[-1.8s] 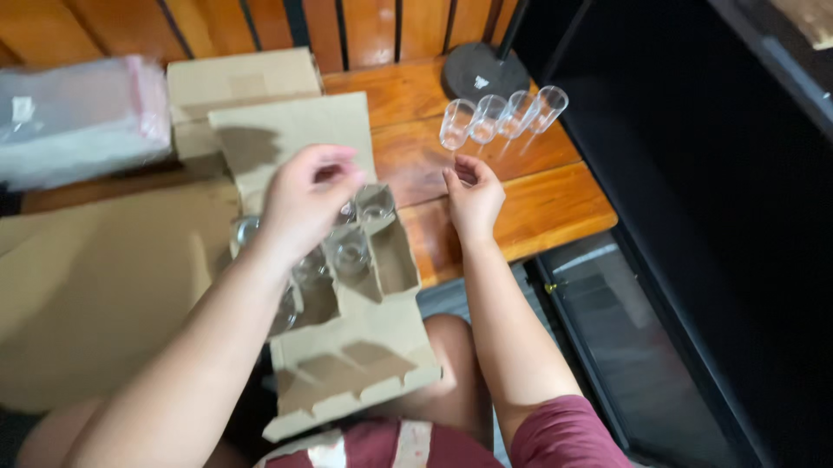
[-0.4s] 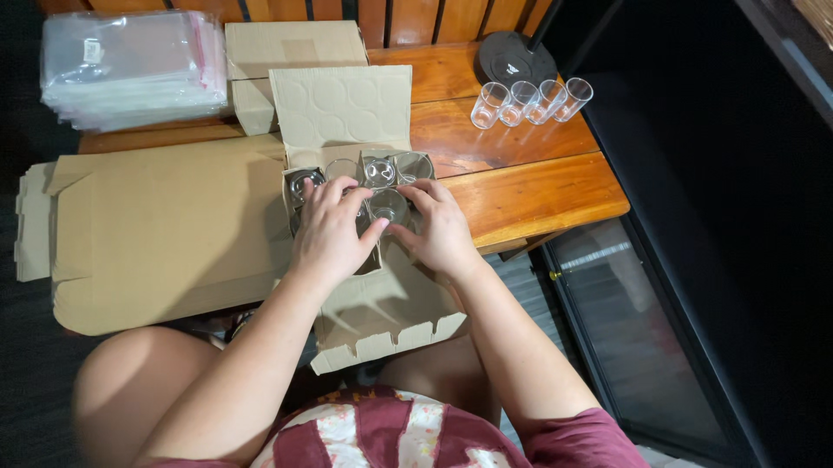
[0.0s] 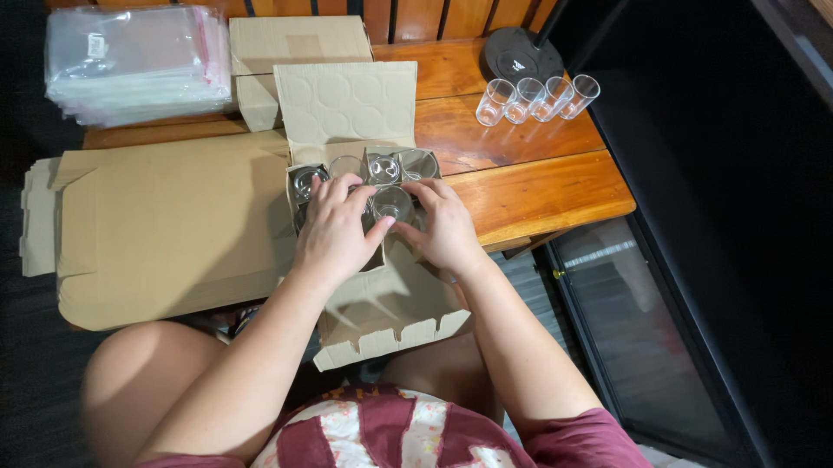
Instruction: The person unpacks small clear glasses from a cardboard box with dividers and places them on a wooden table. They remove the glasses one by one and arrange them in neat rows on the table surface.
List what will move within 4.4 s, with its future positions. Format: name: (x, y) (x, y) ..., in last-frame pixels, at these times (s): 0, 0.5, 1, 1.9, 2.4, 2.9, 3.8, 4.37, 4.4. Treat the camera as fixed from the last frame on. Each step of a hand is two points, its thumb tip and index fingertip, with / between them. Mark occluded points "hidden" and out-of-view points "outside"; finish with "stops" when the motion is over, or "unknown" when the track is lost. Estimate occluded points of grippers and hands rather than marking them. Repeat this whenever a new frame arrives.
small clear glass: (391, 207) (391, 207) (391, 207) (392, 207) (393, 206) (430, 184) (576, 147) (593, 127) (594, 126)
left hand: (388, 222)/(372, 194) (389, 221)/(372, 193) (389, 221)/(373, 193) (389, 228)/(373, 194) (387, 226)/(374, 193) (438, 210)/(425, 161) (583, 161)/(571, 130) (596, 141)/(585, 123) (598, 141)/(586, 124)
right hand: (398, 228)/(404, 187) (398, 228)/(404, 187) (397, 227)/(404, 188) (397, 232)/(405, 189) (394, 233)/(405, 192) (430, 212)/(451, 170) (562, 161)/(595, 142) (577, 136)/(606, 124) (579, 134)/(607, 123)

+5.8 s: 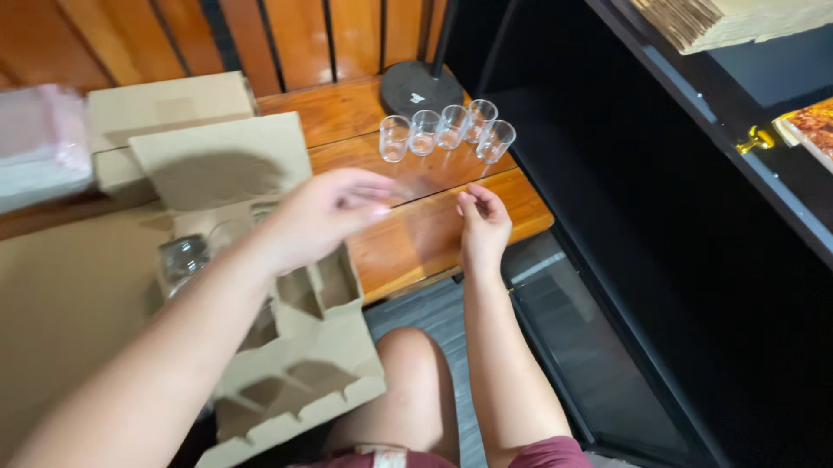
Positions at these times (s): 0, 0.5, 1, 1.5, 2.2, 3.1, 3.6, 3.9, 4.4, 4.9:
small clear glass: (243, 287) (243, 287) (240, 290) (239, 286) (242, 284) (234, 279) (272, 261) (326, 253) (402, 221) (458, 180)
left hand: (384, 213)/(390, 184) (201, 300)/(194, 278) (223, 307)/(217, 281) (226, 307)/(212, 276) (229, 310)/(214, 277) (214, 296)/(207, 268) (232, 267)/(248, 250) (297, 254)/(326, 263) (406, 244)/(388, 207) (466, 201)/(453, 170)
right hand: (460, 193)/(470, 185) (282, 257)/(287, 236) (248, 311)/(241, 268) (241, 308)/(238, 265) (248, 310)/(239, 266) (227, 308)/(232, 261) (246, 295)/(277, 242) (299, 290)/(340, 229) (389, 249)/(423, 214) (449, 197)/(476, 176)

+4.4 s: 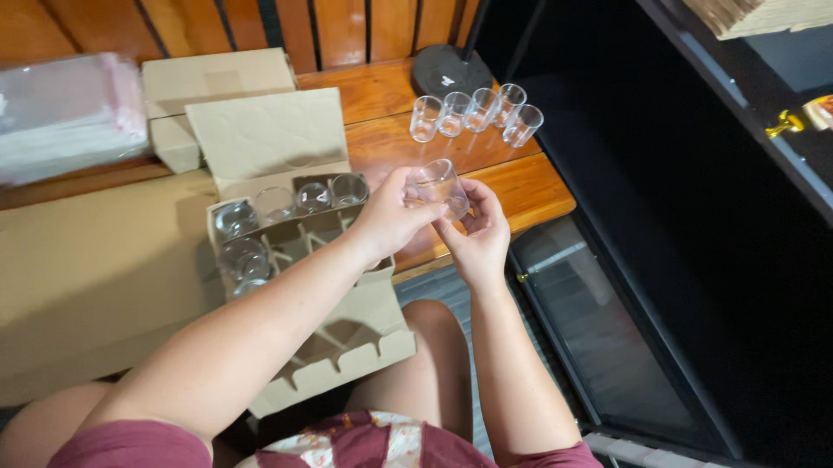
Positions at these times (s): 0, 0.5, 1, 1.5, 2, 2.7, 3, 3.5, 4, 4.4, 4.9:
small clear glass: (437, 190) (486, 158) (497, 132) stops
left hand: (443, 209)/(425, 176) (495, 177)/(482, 147) (504, 160)/(492, 133) (511, 154)/(489, 129) (505, 148)/(489, 128) (340, 222)/(344, 195) (243, 257)/(236, 235) (231, 311)/(225, 289) (240, 311)/(231, 284) (244, 313)/(232, 283) (246, 314)/(233, 280)
right hand: (427, 213)/(461, 182) (479, 172)/(506, 152) (481, 148)/(511, 134) (482, 143)/(512, 135) (484, 143)/(512, 138) (485, 190)/(495, 190) (415, 193)/(426, 186) (282, 295)/(269, 268) (277, 300)/(266, 269) (267, 309)/(260, 271) (265, 311)/(258, 275)

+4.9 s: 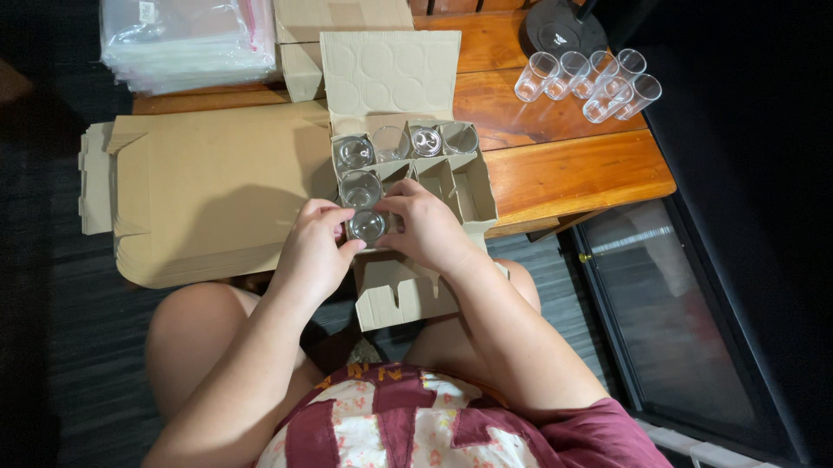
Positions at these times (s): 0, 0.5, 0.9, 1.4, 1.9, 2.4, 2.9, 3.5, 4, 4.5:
small clear glass: (367, 227) (368, 223) (370, 214) (402, 189) (504, 155) (570, 145) (590, 112) (586, 100) (585, 99) (578, 102)
left hand: (358, 246)/(348, 213) (360, 241)/(350, 213) (369, 230)/(359, 199) (408, 201)/(404, 161) (525, 167)/(486, 151) (572, 165)/(548, 125) (588, 130)/(581, 95) (588, 125)/(568, 99) (589, 123)/(567, 98) (596, 195)/(590, 178)
right hand: (379, 246)/(375, 211) (381, 241)/(377, 205) (382, 240)/(386, 202) (393, 219)/(413, 163) (490, 185)/(542, 153) (561, 164)/(601, 147) (581, 129)/(610, 118) (582, 121)/(601, 108) (588, 120)/(600, 109) (575, 128)/(593, 130)

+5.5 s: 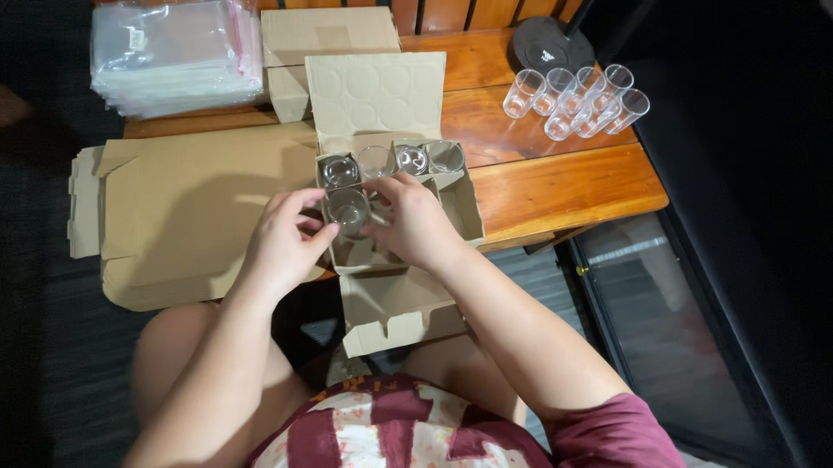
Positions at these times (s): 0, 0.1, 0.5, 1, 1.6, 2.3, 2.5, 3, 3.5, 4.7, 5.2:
small clear glass: (348, 209) (348, 209) (349, 209) (349, 210) (349, 209) (385, 183) (430, 158) (521, 130) (542, 109) (536, 117) (536, 117)
left hand: (335, 228)/(321, 195) (336, 228)/(321, 193) (337, 231)/(325, 200) (340, 233)/(326, 199) (340, 232)/(327, 198) (375, 212)/(361, 164) (424, 189)/(412, 136) (519, 150)/(513, 118) (537, 138)/(525, 115) (529, 124)/(509, 97) (430, 140)/(426, 121)
right hand: (367, 233)/(368, 189) (360, 238)/(361, 189) (358, 236)/(358, 190) (354, 236)/(359, 189) (353, 235)/(361, 190) (375, 216)/(395, 167) (419, 188)/(445, 143) (511, 147)/(544, 120) (529, 140)/(553, 127) (523, 149)/(540, 142) (480, 160)/(493, 148)

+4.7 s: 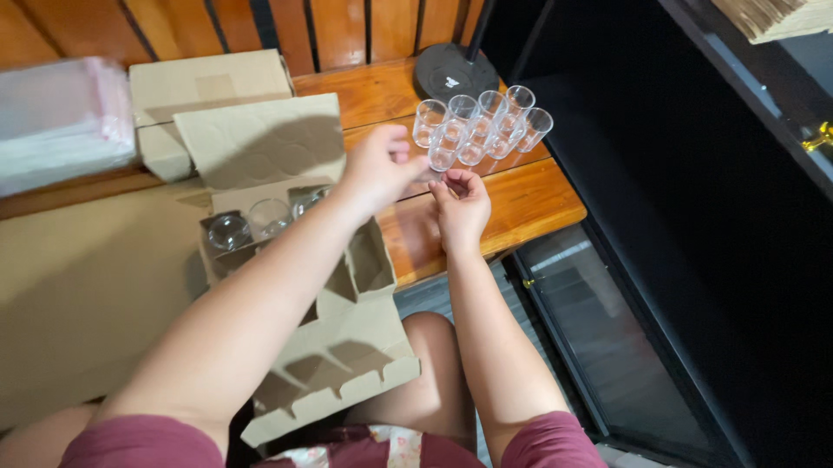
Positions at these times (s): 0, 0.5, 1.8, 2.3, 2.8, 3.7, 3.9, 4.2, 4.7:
small clear glass: (346, 200) (346, 200) (348, 202) (349, 202) (349, 204) (346, 199) (351, 184) (392, 182) (498, 184)
left hand: (425, 160)/(403, 133) (313, 192)/(305, 172) (334, 214)/(329, 190) (332, 214)/(331, 192) (332, 216)/(332, 192) (335, 219)/(335, 181) (344, 210)/(343, 162) (382, 207)/(378, 158) (487, 198)/(484, 169)
right hand: (432, 182)/(448, 173) (383, 200)/(395, 186) (370, 211)/(361, 183) (369, 210)/(358, 181) (372, 213)/(359, 182) (353, 223)/(358, 180) (348, 213)/(367, 168) (389, 210)/(413, 166) (480, 206)/(512, 171)

